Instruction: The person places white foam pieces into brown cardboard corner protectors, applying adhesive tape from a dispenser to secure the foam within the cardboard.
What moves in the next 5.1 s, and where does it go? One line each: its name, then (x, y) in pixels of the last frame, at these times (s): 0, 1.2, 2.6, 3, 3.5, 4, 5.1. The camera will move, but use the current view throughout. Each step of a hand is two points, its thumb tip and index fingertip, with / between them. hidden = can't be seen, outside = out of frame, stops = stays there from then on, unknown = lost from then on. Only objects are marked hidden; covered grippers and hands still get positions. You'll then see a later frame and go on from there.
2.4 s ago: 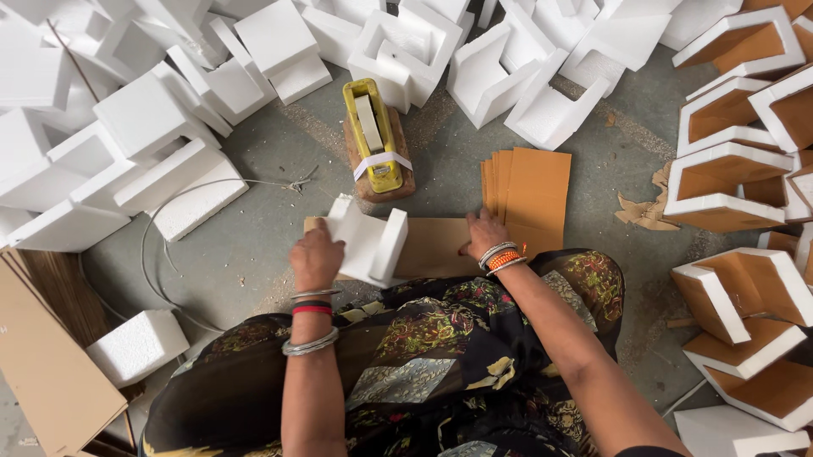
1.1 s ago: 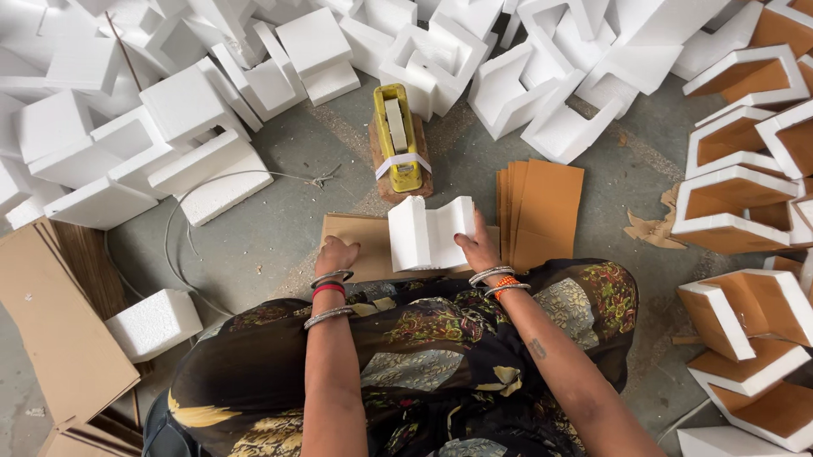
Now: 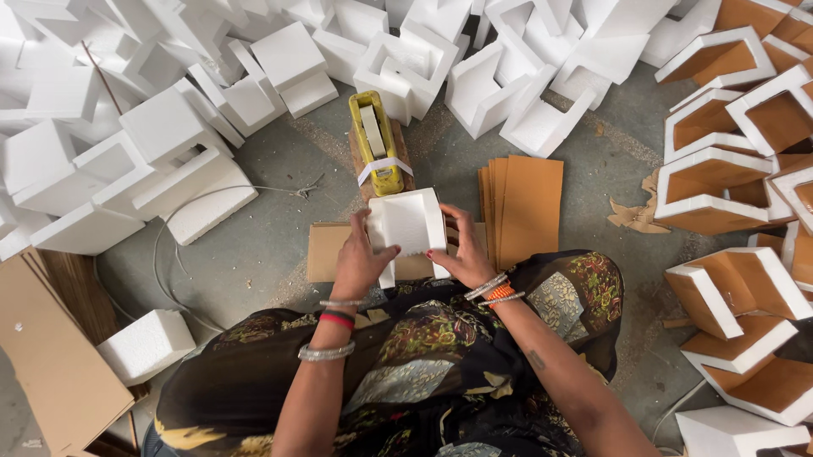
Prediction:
white foam corner piece: (408, 232) (405, 241) (406, 232) (406, 230) (397, 213) (380, 262) hidden
orange cardboard sheet: (531, 208) (531, 208) (524, 206) (524, 209) (414, 257) (411, 257) (400, 249)
left hand: (398, 252)/(367, 214) (392, 223)/(391, 200) (399, 271)/(377, 198) (404, 268)/(377, 196) (402, 256)/(377, 196) (379, 271)/(377, 203) (377, 236)/(366, 204)
right hand: (430, 254)/(446, 206) (427, 264)/(428, 240) (535, 189)/(530, 149) (555, 188)/(555, 174) (418, 227)/(416, 215) (404, 222)/(398, 211) (437, 304)/(457, 297)

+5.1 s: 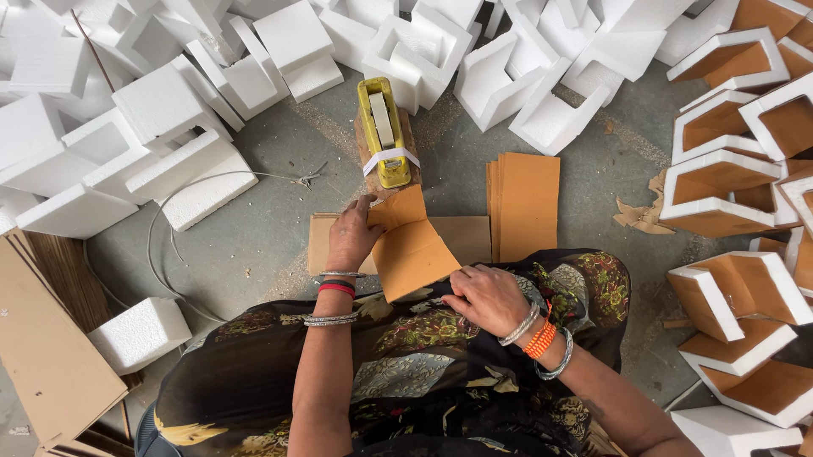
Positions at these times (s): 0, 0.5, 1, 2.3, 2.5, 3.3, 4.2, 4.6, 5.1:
left hand: (384, 230)/(374, 197) (384, 229)/(374, 203) (393, 229)/(379, 215) (386, 230)/(378, 202) (391, 228)/(377, 209) (393, 224)/(385, 206) (389, 228)/(388, 208) (391, 230)/(392, 209) (393, 235)/(394, 212)
right hand: (446, 300)/(465, 294) (438, 256)/(424, 250) (416, 262)/(420, 255) (409, 220)/(410, 196) (410, 221)/(409, 198) (405, 196)/(407, 199) (415, 232)/(426, 209) (404, 188)/(407, 157) (406, 203)/(407, 174)

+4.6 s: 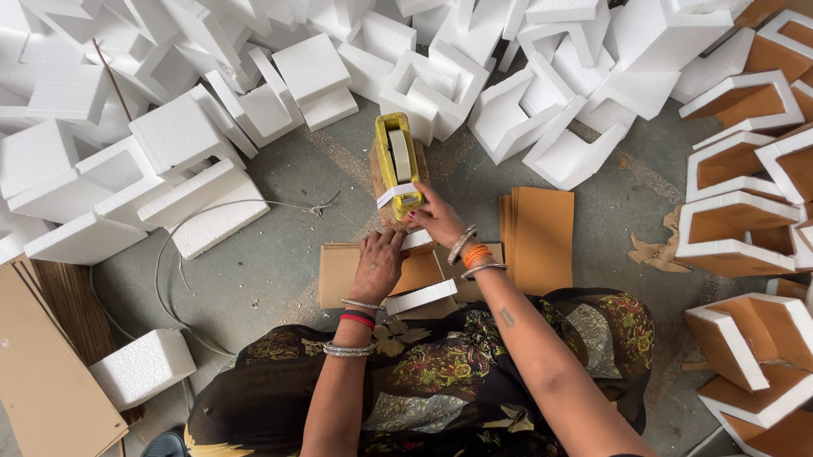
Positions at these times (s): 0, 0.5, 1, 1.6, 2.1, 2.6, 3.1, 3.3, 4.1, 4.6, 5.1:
white foam corner piece: (418, 273) (418, 276) (420, 280) (427, 264) (429, 260) (433, 260) (435, 267) (435, 270) (436, 277) (436, 271) (442, 283)
orange cardboard sheet: (419, 269) (421, 274) (424, 279) (424, 265) (417, 269) (419, 268) (430, 267) (430, 270) (433, 277) (432, 274) (438, 301)
tan cardboard strip: hidden hidden hidden (430, 305) hidden hidden hidden hidden hidden hidden (457, 250)
left hand: (402, 255)/(403, 234) (405, 261)/(406, 238) (410, 263)/(412, 240) (403, 252)/(397, 230) (407, 249)/(405, 227) (415, 248)/(410, 227) (415, 254)/(405, 233) (413, 254)/(404, 231) (423, 268)/(418, 240) (427, 262)/(418, 238) (424, 269)/(410, 238)
right hand: (415, 213)/(417, 182) (415, 227)/(415, 199) (422, 227)/(425, 212) (430, 188)/(425, 182) (417, 252)/(414, 252) (416, 258)/(416, 258) (418, 219)/(426, 199) (406, 214)/(413, 183) (411, 226)/(413, 201) (410, 224)/(428, 196) (440, 285)/(432, 251)

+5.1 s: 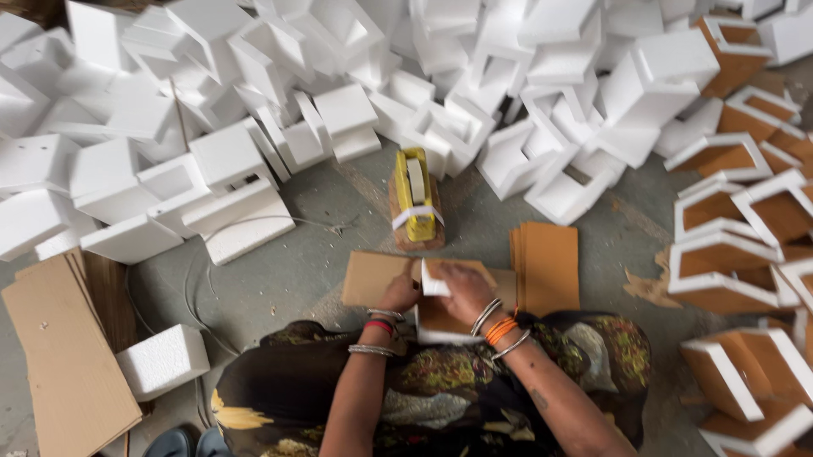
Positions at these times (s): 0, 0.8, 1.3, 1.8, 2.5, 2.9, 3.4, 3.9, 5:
white foam corner piece: (445, 300) (490, 265) (474, 282) (475, 277) (437, 292) (429, 287) stops
orange cardboard sheet: (441, 316) (500, 266) (499, 284) (488, 275) (434, 290) (427, 286) (422, 287) stops
tan cardboard strip: (460, 269) (445, 238) (419, 246) (439, 271) (454, 271) hidden hidden hidden hidden
left hand: (428, 287)/(417, 260) (431, 365)/(414, 341) (394, 257)/(366, 242) (445, 296)/(437, 283) (417, 276)/(410, 258) (412, 270)/(414, 248) (411, 277)/(395, 237) (406, 267)/(398, 245) (412, 263)/(408, 247)
right hand: (443, 298)/(438, 266) (514, 266)/(534, 251) (506, 281)/(510, 272) (497, 280)/(518, 258) (454, 319)/(466, 295) (442, 276)/(447, 237) (431, 269)/(432, 243) (424, 268)/(425, 246) (434, 274)/(433, 276)

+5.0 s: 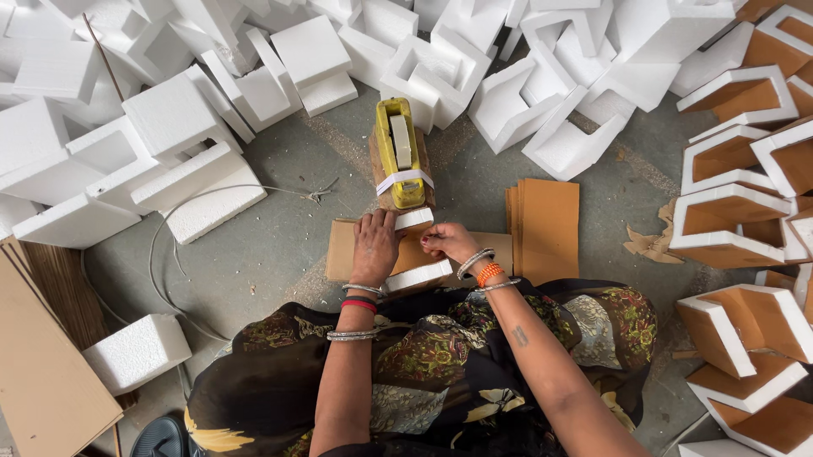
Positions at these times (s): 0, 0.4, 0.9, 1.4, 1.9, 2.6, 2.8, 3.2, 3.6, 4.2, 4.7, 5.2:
white foam corner piece: (415, 251) (414, 251) (416, 251) (416, 264) (415, 269) (423, 250) (427, 249) (426, 252) (436, 247) (434, 248) (435, 254) (438, 265)
orange cardboard sheet: (413, 251) (413, 252) (417, 249) (418, 260) (417, 269) (423, 251) (425, 250) (423, 251) (421, 258) (421, 259) (430, 253) (437, 264)
left hand: (400, 231)/(395, 214) (398, 234)/(395, 215) (395, 234)/(396, 212) (396, 245)/(400, 224) (400, 249)/(404, 229) (398, 240)/(392, 215) (399, 238)/(394, 214) (402, 237)/(399, 213) (411, 235)/(406, 212) (414, 237)/(404, 212) (414, 242)/(403, 218) (419, 251)/(402, 222)
right hand: (425, 239)/(424, 240) (419, 236)/(434, 220) (416, 199)/(422, 170) (415, 217)/(421, 184) (426, 216)/(430, 200) (442, 226)/(439, 207) (438, 192)/(428, 179) (412, 204)/(415, 208) (419, 245)/(419, 247) (415, 247)/(424, 247) (407, 201)/(412, 170) (409, 216)/(418, 168)

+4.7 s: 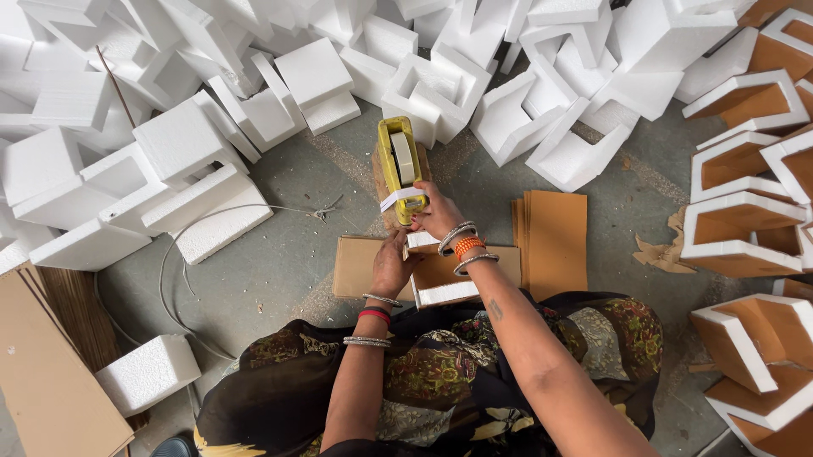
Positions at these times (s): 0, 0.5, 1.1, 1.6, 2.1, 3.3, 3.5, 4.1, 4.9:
white foam corner piece: (442, 269) (445, 281) (443, 277) (444, 280) (429, 261) (435, 253) (438, 254) (437, 253) (434, 261)
orange cardboard sheet: (437, 269) (444, 280) (438, 275) (445, 300) (427, 272) (422, 261) (424, 263) (430, 254) (427, 271)
left hand: (421, 258)/(409, 235) (425, 267)/(408, 239) (425, 266)/(418, 241) (427, 266)/(416, 241) (407, 255)/(402, 232) stops
right hand: (413, 217)/(418, 187) (416, 232)/(423, 184) (411, 224)/(425, 179) (448, 289)/(439, 248) (469, 271)/(463, 243) (421, 265)/(421, 255) (425, 260)/(426, 253) (413, 258)/(416, 252) (411, 215)/(417, 181)

